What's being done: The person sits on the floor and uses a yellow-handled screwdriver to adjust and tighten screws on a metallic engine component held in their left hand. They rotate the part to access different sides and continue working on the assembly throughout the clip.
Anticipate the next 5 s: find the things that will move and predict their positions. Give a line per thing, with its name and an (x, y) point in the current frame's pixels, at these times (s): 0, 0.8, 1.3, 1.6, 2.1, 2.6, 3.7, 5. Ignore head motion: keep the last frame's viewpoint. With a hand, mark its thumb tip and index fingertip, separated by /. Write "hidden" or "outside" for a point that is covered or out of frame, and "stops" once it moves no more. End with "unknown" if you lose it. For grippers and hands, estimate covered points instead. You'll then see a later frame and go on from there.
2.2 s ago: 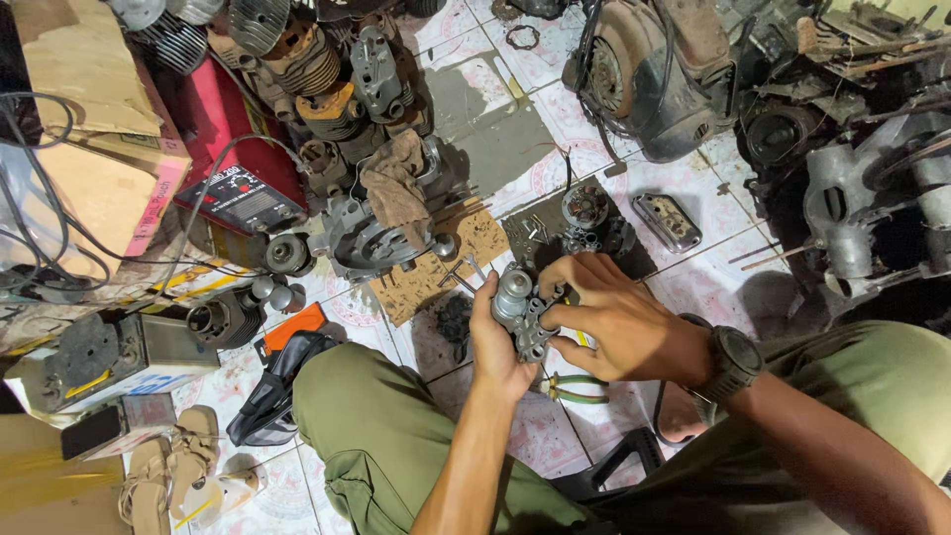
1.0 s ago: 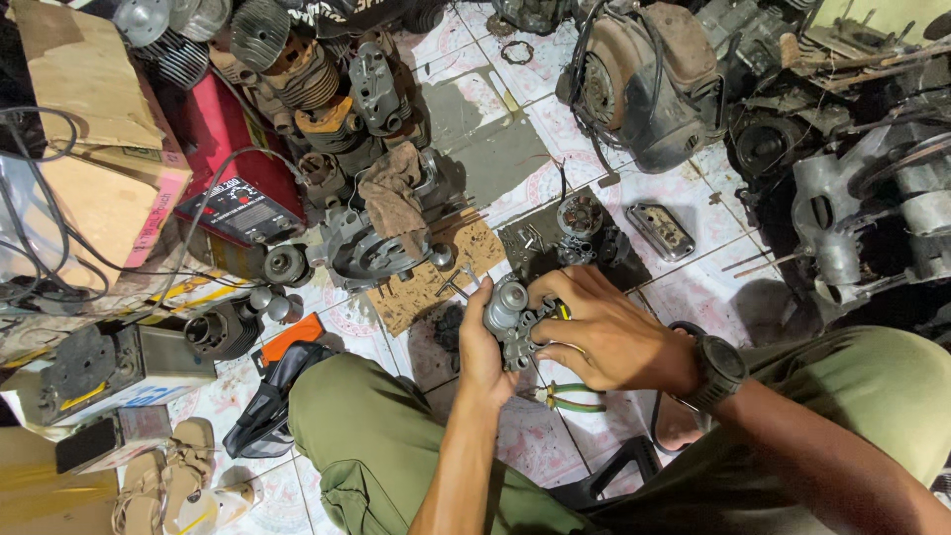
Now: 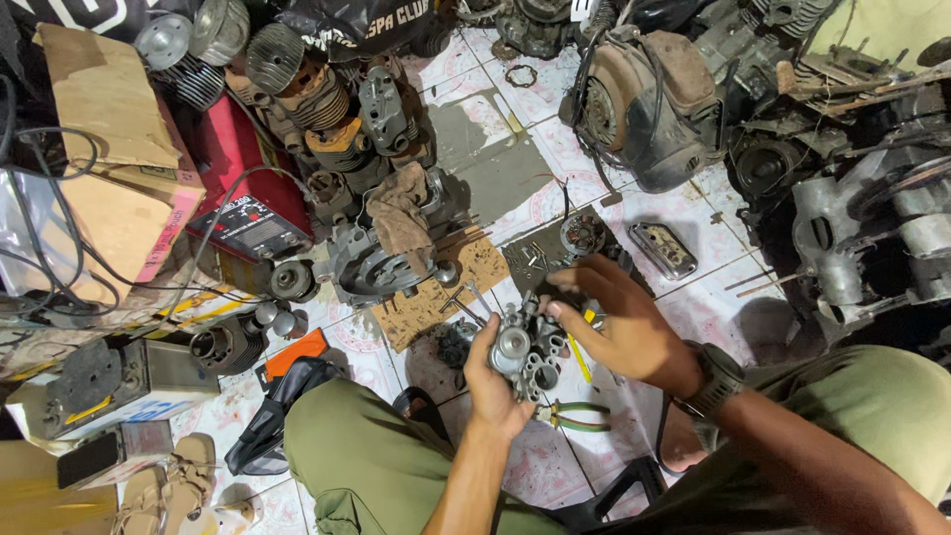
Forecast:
metal engine component: (525, 351) (512, 358) (514, 354) (519, 352) (510, 342) (497, 337) (509, 340) (510, 334)
yellow-handled screwdriver: (585, 315) (584, 311) (583, 309) (585, 307) (596, 308) hidden (577, 340) (579, 306)
left hand: (498, 316)/(537, 307) (476, 325)/(541, 309) (477, 326)/(540, 311) (482, 323)/(544, 310) (474, 321)/(529, 302) (469, 318)/(515, 297) (484, 314)/(522, 311) (469, 309)/(530, 290)
right hand: (554, 307)/(551, 286) (549, 299)/(543, 308) (551, 298)/(558, 295) (556, 295)/(564, 294) (557, 307)/(554, 300) (526, 369)/(527, 334) (540, 344)/(534, 324) (554, 307)/(544, 295)

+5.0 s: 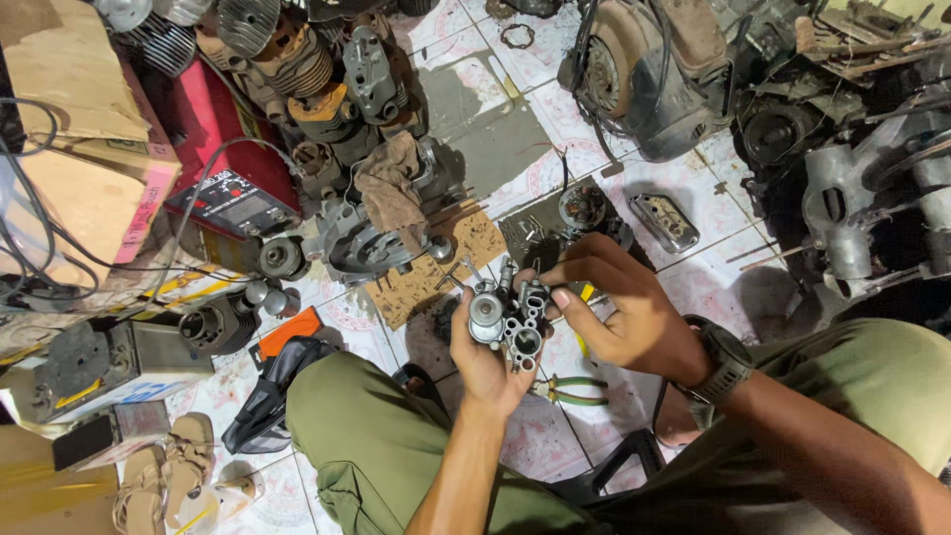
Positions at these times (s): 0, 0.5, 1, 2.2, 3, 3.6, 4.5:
left hand: (464, 291)/(529, 271) (461, 297)/(525, 273) (462, 295)/(522, 270) (465, 292)/(506, 268) (464, 297)/(489, 272) (463, 300)/(508, 273) (491, 306)/(513, 280)
right hand: (556, 293)/(545, 280) (570, 285)/(551, 285) (564, 303)/(544, 289) (551, 316)/(536, 307) (545, 314)/(531, 306) (546, 311)/(534, 304) (551, 303)/(561, 311)

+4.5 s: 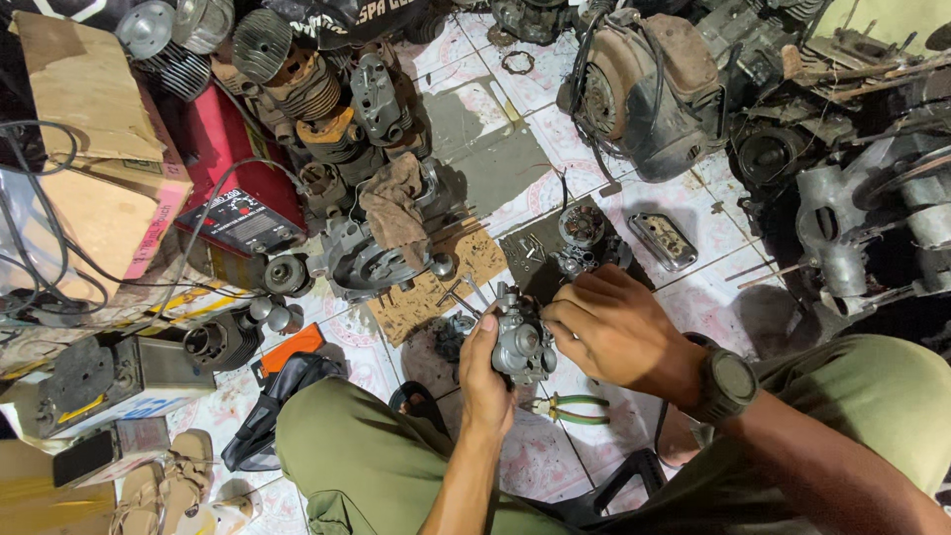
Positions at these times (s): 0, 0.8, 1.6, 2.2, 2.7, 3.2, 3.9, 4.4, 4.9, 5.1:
metal engine component: (520, 340) (517, 339) (498, 341) (511, 350) (515, 355) (516, 357) (511, 352) stops
left hand: (491, 322)/(512, 297) (480, 319)/(517, 303) (454, 325)/(515, 289) (466, 327)/(525, 299) (471, 328)/(520, 309) (475, 329)/(522, 308) (469, 332)/(517, 313) (466, 320)/(521, 311) stops
right hand: (549, 319)/(558, 326) (546, 312)/(563, 328) (559, 296)/(549, 282) (545, 291)/(541, 287) (542, 297)/(545, 295) (542, 297)/(546, 294) (539, 292)/(537, 299) (539, 283)/(536, 292) (534, 290)/(531, 292) (531, 294)/(535, 299)

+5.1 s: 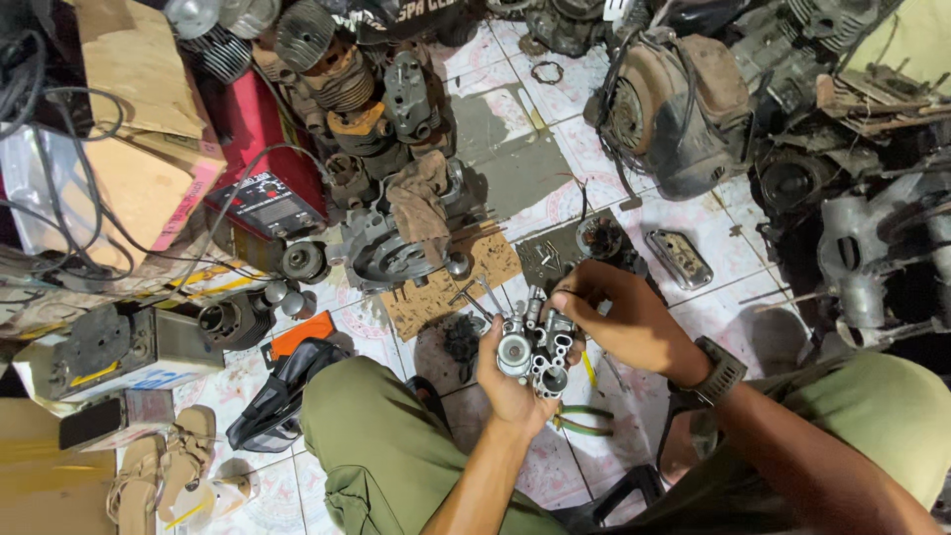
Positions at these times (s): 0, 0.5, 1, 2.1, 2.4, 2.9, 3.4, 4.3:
yellow-handled screwdriver: (597, 305) (585, 295) (594, 297) (594, 294) (593, 294) (586, 287) (591, 279) (589, 290)
left hand: (490, 316)/(543, 306) (490, 317)/(546, 305) (492, 319)/(551, 306) (490, 319)/(553, 305) (490, 320)/(552, 299) (490, 310)/(543, 293) (494, 307)/(550, 287) (487, 309)/(536, 292)
right hand: (558, 295)/(561, 300) (554, 287)/(553, 307) (559, 291)/(560, 310) (563, 287)/(570, 300) (566, 288)/(571, 297) (556, 282)/(560, 299) stops

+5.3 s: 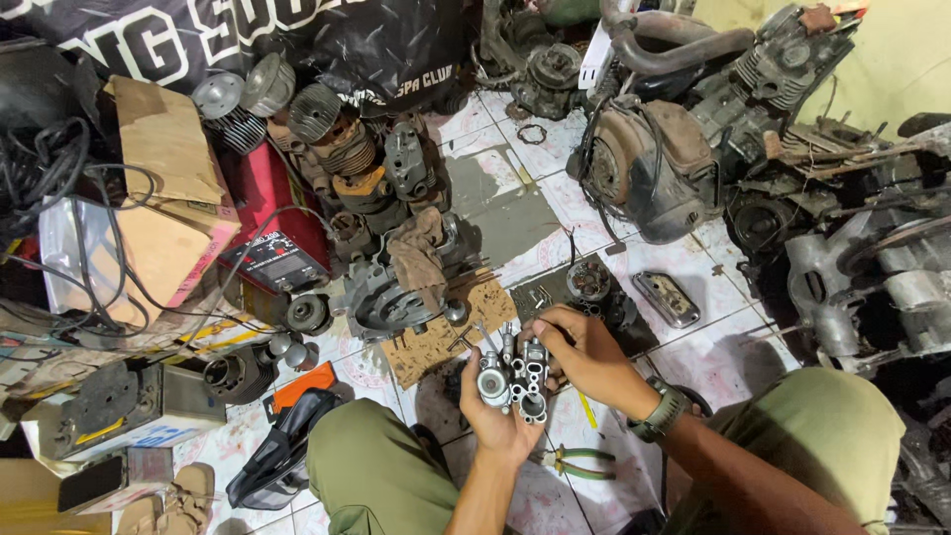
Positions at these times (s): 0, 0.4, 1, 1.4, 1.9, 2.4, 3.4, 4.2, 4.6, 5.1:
metal engine component: (513, 376) (511, 378) (510, 376) (512, 374) (523, 369) (532, 367) (527, 374) (524, 374) stops
yellow-handled screwdriver: (562, 333) (560, 332) (560, 329) (563, 326) (569, 319) stops
left hand: (479, 351)/(522, 336) (478, 352)/(519, 332) (479, 353)/(517, 330) (480, 347)/(519, 329) (489, 344)/(536, 328) (500, 341)/(548, 326) (492, 349)/(541, 337) (487, 345)/(536, 337) stops
right hand: (536, 327)/(524, 337) (530, 323)/(524, 333) (533, 323)/(528, 328) (533, 319)/(530, 330) (536, 313)/(526, 324) (543, 305)/(541, 327) (545, 315)/(550, 328) (543, 314)/(539, 323) stops

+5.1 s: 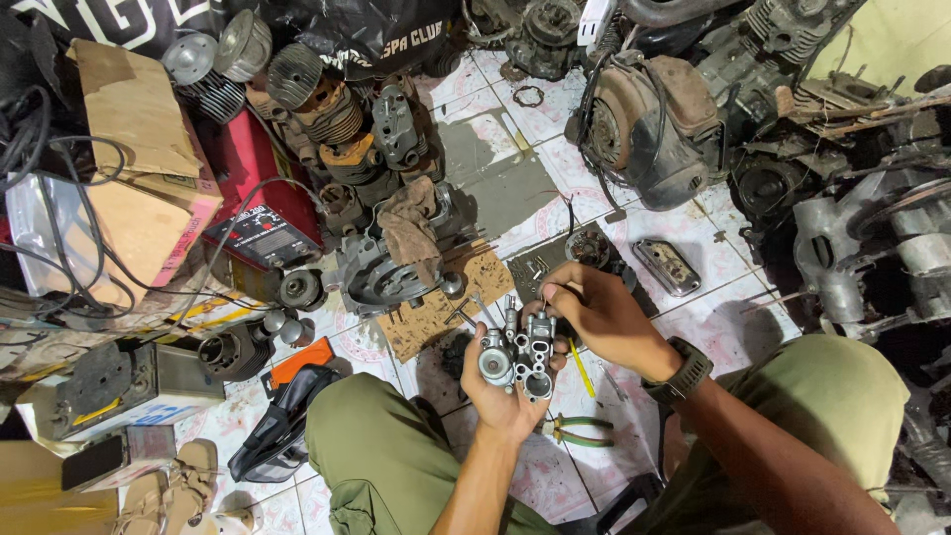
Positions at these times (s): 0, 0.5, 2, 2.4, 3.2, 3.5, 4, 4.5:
right hand: (541, 287)/(534, 295) (547, 289)/(537, 295) (547, 293)/(550, 299) (546, 295)/(544, 308) (541, 294)/(542, 306) (543, 295)/(548, 305) (547, 307)/(546, 310) (545, 307)/(547, 312)

